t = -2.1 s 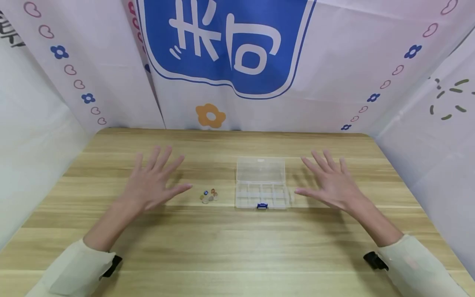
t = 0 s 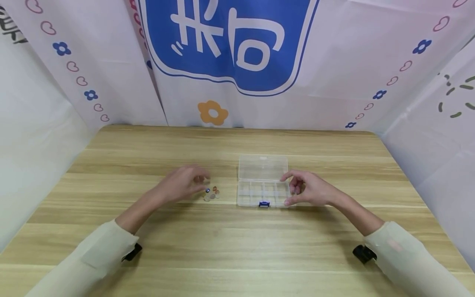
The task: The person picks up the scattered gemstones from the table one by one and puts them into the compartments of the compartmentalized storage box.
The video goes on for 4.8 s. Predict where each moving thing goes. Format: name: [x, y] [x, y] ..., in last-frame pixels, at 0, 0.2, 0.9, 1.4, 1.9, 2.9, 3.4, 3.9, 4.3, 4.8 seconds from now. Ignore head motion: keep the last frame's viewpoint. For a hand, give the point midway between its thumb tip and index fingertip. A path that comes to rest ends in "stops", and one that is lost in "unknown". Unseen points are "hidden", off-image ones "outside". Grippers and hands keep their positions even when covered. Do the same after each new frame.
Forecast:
orange gemstone: [215, 188] [215, 188] [216, 187] [216, 185] [216, 183] [227, 183] [233, 181] [239, 179] [246, 179] [254, 179]
left hand: [203, 183] [204, 184] [212, 188] [210, 188] [210, 185] [221, 183] [228, 182] [233, 180] [239, 179] [247, 180]

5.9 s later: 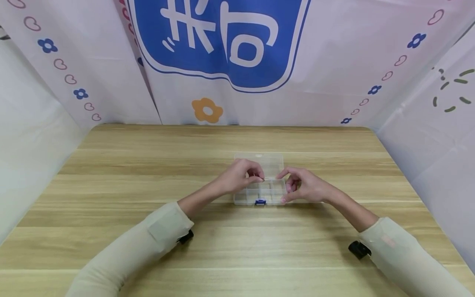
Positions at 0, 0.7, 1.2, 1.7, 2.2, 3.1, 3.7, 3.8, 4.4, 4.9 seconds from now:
orange gemstone: [263, 180] [270, 179] [274, 179] [277, 180] [278, 180] [278, 185] stops
left hand: [256, 181] [262, 180] [267, 180] [269, 181] [272, 182] [259, 182] [237, 178] [233, 179] [210, 185] [198, 189]

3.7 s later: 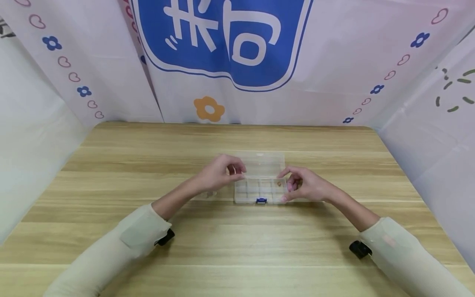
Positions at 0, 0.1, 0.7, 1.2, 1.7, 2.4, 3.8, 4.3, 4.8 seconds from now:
blue gemstone: hidden hidden hidden [204, 187] [204, 186] [215, 176] [240, 176] [246, 176] [252, 177]
left hand: [238, 177] [234, 177] [211, 183] [200, 187] [199, 187] [209, 177] [235, 178] [240, 179] [246, 180]

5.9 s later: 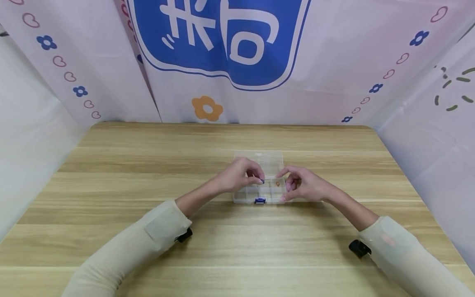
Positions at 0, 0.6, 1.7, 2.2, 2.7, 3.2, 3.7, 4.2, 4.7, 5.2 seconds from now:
blue gemstone: [262, 181] [268, 184] [276, 186] [278, 187] [277, 189] [277, 190] [278, 194] stops
left hand: [256, 182] [262, 185] [269, 187] [270, 189] [270, 191] [271, 191] [260, 186] [240, 185] [222, 184] [209, 186]

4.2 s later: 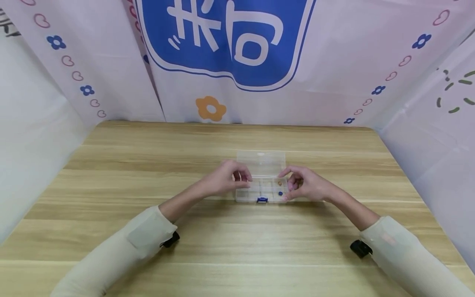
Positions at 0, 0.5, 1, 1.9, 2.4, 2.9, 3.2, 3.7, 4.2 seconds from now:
yellow gemstone: hidden hidden hidden [202, 192] [202, 191] [204, 186] [210, 183] [220, 180] [232, 179]
left hand: [243, 184] [225, 183] [212, 185] [197, 192] [196, 193] [197, 187] [203, 183] [213, 182] [226, 179]

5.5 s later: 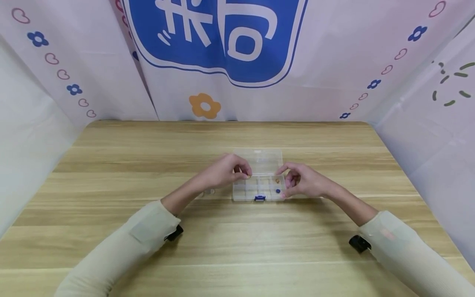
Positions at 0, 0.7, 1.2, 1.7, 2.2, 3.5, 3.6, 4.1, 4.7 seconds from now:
yellow gemstone: [249, 177] [258, 177] [262, 177] stops
left hand: [243, 177] [251, 178] [256, 179] [258, 177] [258, 178] [222, 180] [219, 182] [208, 185] [207, 191]

